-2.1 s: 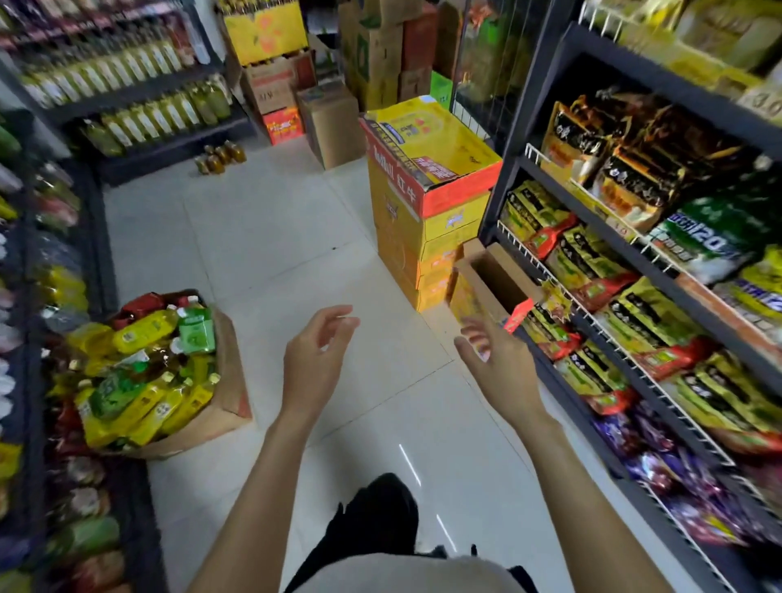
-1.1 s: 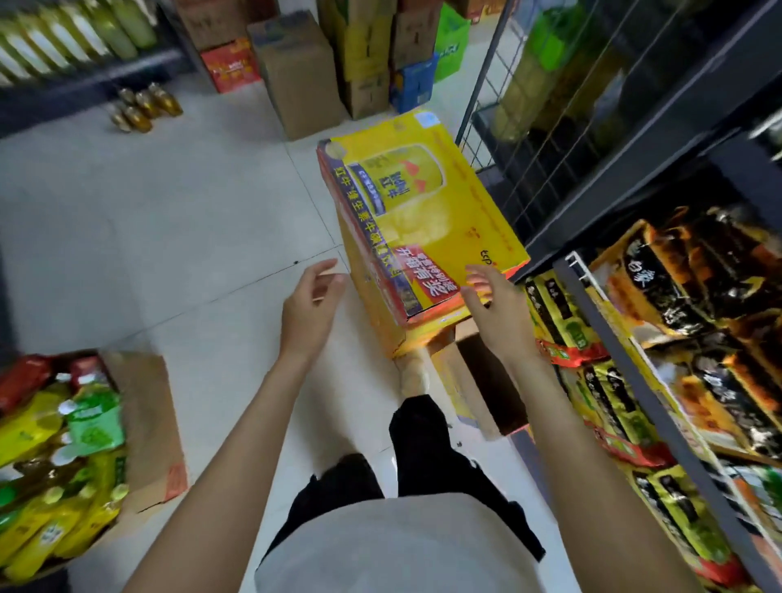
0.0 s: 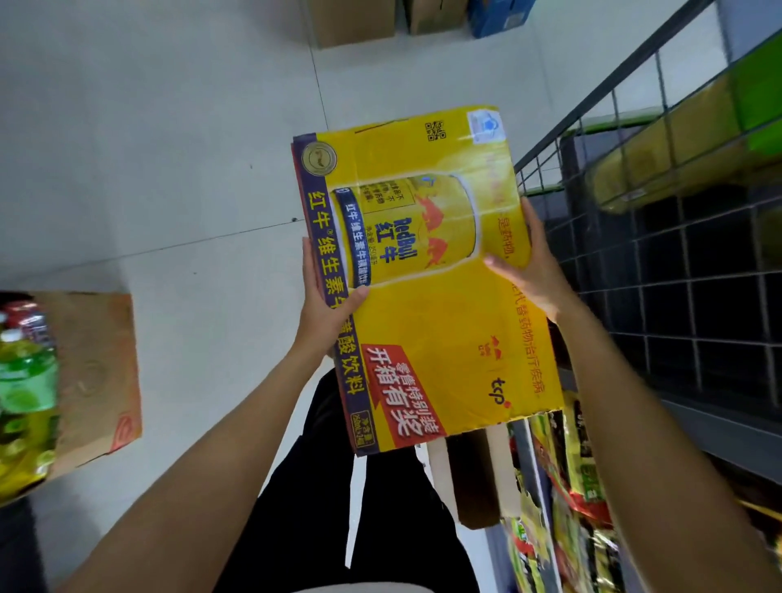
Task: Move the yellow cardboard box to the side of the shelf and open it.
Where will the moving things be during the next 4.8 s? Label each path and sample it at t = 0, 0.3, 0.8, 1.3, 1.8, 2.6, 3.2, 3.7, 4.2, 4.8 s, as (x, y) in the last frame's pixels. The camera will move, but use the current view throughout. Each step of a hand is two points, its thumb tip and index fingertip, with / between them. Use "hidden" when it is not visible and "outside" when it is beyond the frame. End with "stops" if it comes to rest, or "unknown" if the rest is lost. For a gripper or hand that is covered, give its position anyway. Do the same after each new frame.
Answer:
yellow Red Bull cardboard box: (425, 279) (419, 281) (407, 279) (368, 312) (89, 205) outside outside outside outside outside
left hand: (368, 285)/(307, 236) (355, 284)/(306, 234) (339, 272)/(305, 223) (271, 303)/(218, 238) outside outside outside outside outside outside
right hand: (479, 260)/(511, 204) (472, 264)/(512, 206) (471, 275)/(504, 219) (449, 309)/(483, 221) (169, 195)/(268, 77) outside outside outside outside outside

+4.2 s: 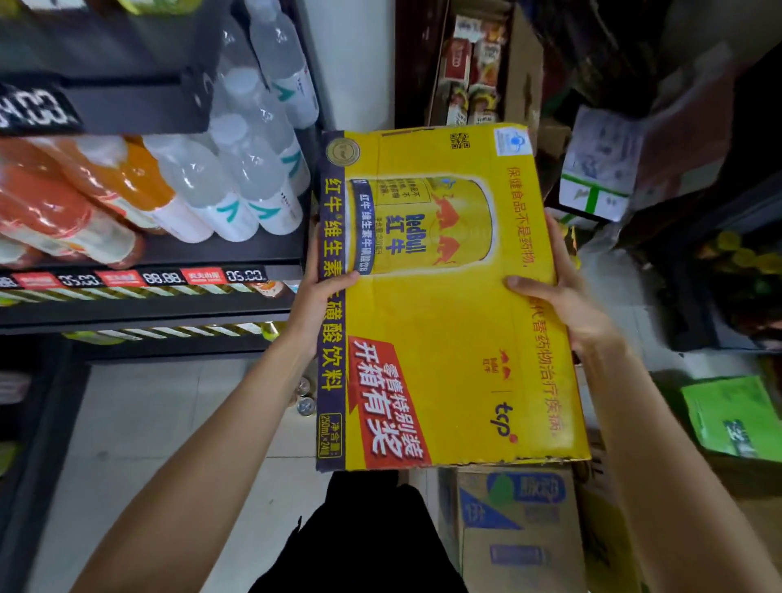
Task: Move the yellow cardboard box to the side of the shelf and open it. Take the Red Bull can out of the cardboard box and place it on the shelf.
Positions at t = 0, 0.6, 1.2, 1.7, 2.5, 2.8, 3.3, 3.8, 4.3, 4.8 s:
yellow Red Bull cardboard box: (442, 293) (447, 274) (444, 265) (450, 256) (479, 275) (470, 264) (451, 269) (447, 279) stops
gold Red Bull can: hidden hidden hidden hidden (473, 275) (473, 275) (473, 275) (473, 275) (477, 274) (435, 227)
gold Red Bull can: hidden hidden hidden hidden hidden (512, 276) (512, 276) (512, 276) (516, 271) (570, 218)
left hand: (357, 278)/(328, 231) (374, 260)/(344, 216) (366, 270)/(340, 239) (343, 281)/(358, 286) (612, 307)/(639, 253) (600, 356)/(620, 302) (556, 317)/(578, 289) (491, 297)/(472, 240) (499, 289)/(470, 230) (448, 227)/(401, 156)
right hand: (506, 286)/(537, 217) (506, 270)/(531, 215) (467, 294)/(484, 254) (337, 427)/(375, 331) outside (743, 364)/outside (608, 361)/(619, 346) (498, 299)/(523, 246) (507, 290)/(536, 241) (575, 208)/(600, 166)

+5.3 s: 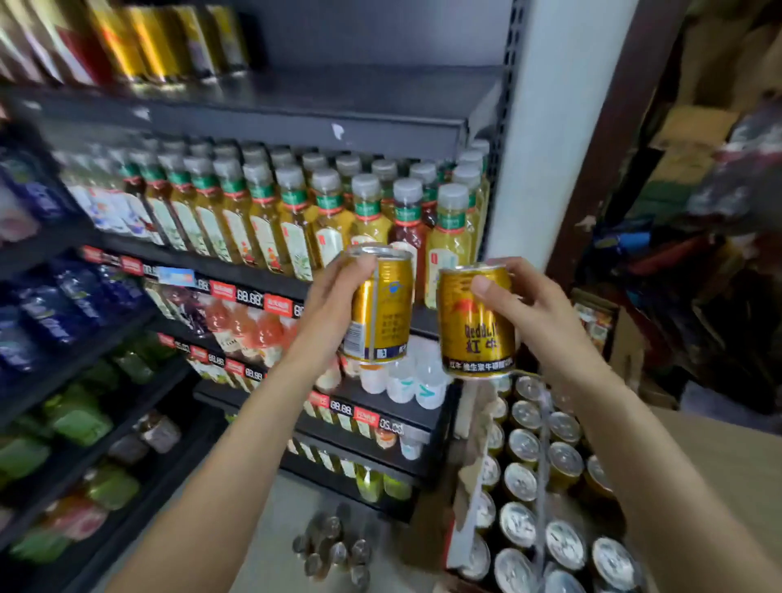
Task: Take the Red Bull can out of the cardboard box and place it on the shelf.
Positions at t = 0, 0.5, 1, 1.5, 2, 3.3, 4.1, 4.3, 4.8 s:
gold Red Bull can: (378, 304) (107, 48) (166, 23) (184, 39) (192, 25) (219, 39) stops
gold Red Bull can: (477, 320) (227, 42) (239, 4) (255, 28) (259, 38) stops
left hand: (379, 257)/(386, 258) outside outside (195, 1)/outside outside (121, 10)/(165, 34) (472, 487)/(482, 465) (507, 519)/(515, 485) (531, 542)/(512, 495)
right hand: (466, 281)/(472, 273) outside/(228, 1) outside (228, 5)/(253, 11) outside (200, 10)/(212, 9) (553, 541)/(553, 507) (581, 567)/(573, 511) (543, 550)/(558, 505)

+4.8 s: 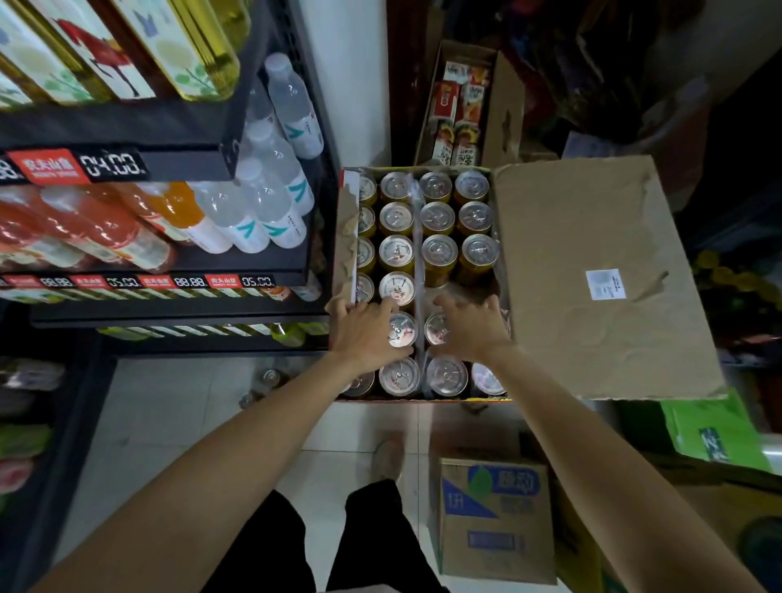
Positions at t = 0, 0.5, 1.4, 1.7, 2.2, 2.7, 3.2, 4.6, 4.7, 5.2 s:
gold Red Bull can: (439, 328) (456, 304) outside hidden hidden hidden hidden hidden hidden hidden
right hand: (428, 347)/(439, 302) (439, 310)/(456, 261) unknown

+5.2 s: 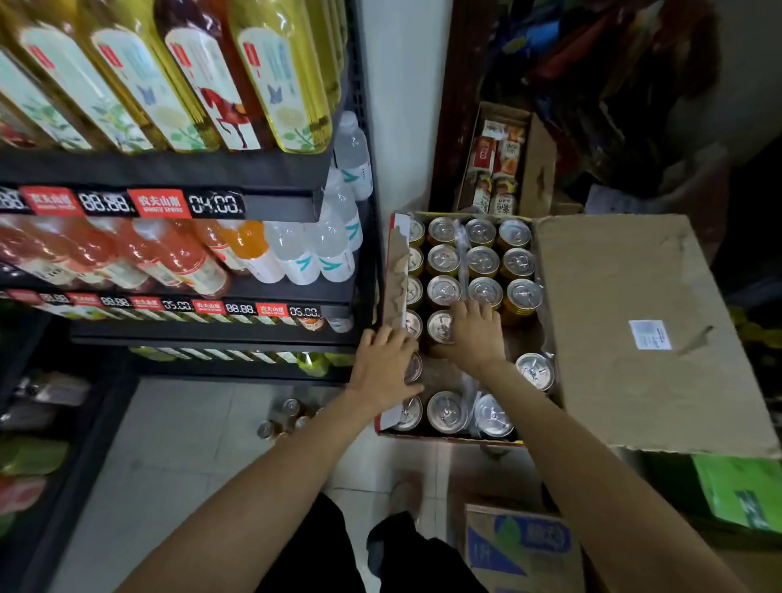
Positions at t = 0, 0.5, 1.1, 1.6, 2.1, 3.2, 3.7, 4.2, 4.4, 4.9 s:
gold Red Bull can: (412, 367) (413, 366) (412, 365) (402, 328) (161, 272) hidden hidden outside outside outside
gold Red Bull can: (442, 326) (443, 329) (462, 334) (488, 318) (305, 240) outside outside outside outside outside
left hand: (427, 384)/(413, 339) (423, 376)/(412, 333) (424, 374)/(410, 334) (400, 321)/(390, 284) (72, 188)/(145, 174) unknown
right hand: (433, 345)/(455, 305) (431, 347)/(453, 306) (440, 346)/(473, 309) (484, 305)/(506, 278) (260, 198)/(279, 151) outside outside unknown

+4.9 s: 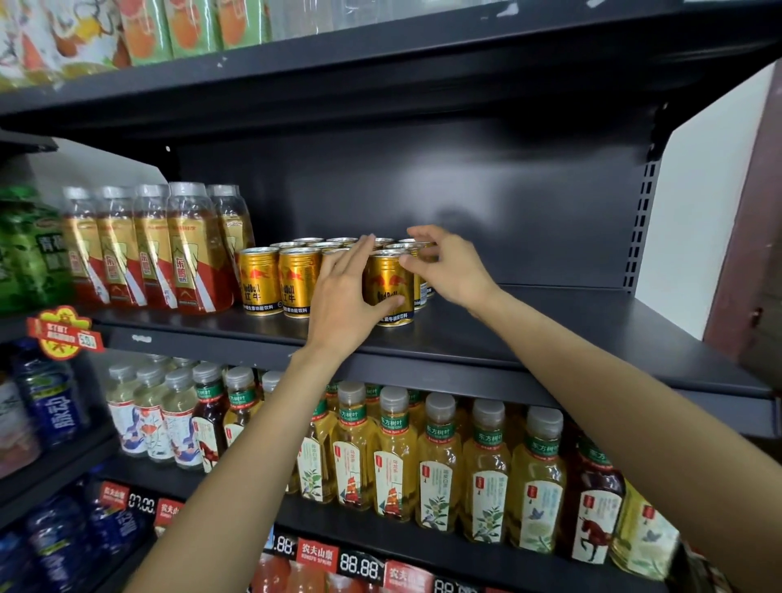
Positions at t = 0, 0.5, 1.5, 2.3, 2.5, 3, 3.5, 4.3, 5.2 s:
gold Red Bull can: hidden hidden outside outside outside outside (603, 565) (446, 288) (462, 268)
gold Red Bull can: outside outside outside outside outside outside outside (484, 257) hidden
left hand: (403, 291)/(372, 233) (537, 416)/(546, 417) outside outside outside outside (642, 501)/(565, 467) (469, 283)/(427, 236) (481, 252)/(435, 222)
right hand: (401, 255)/(408, 227) (605, 429)/(592, 414) outside outside outside outside (775, 545)/(714, 488) (468, 247)/(485, 222) (476, 234)/(468, 223)

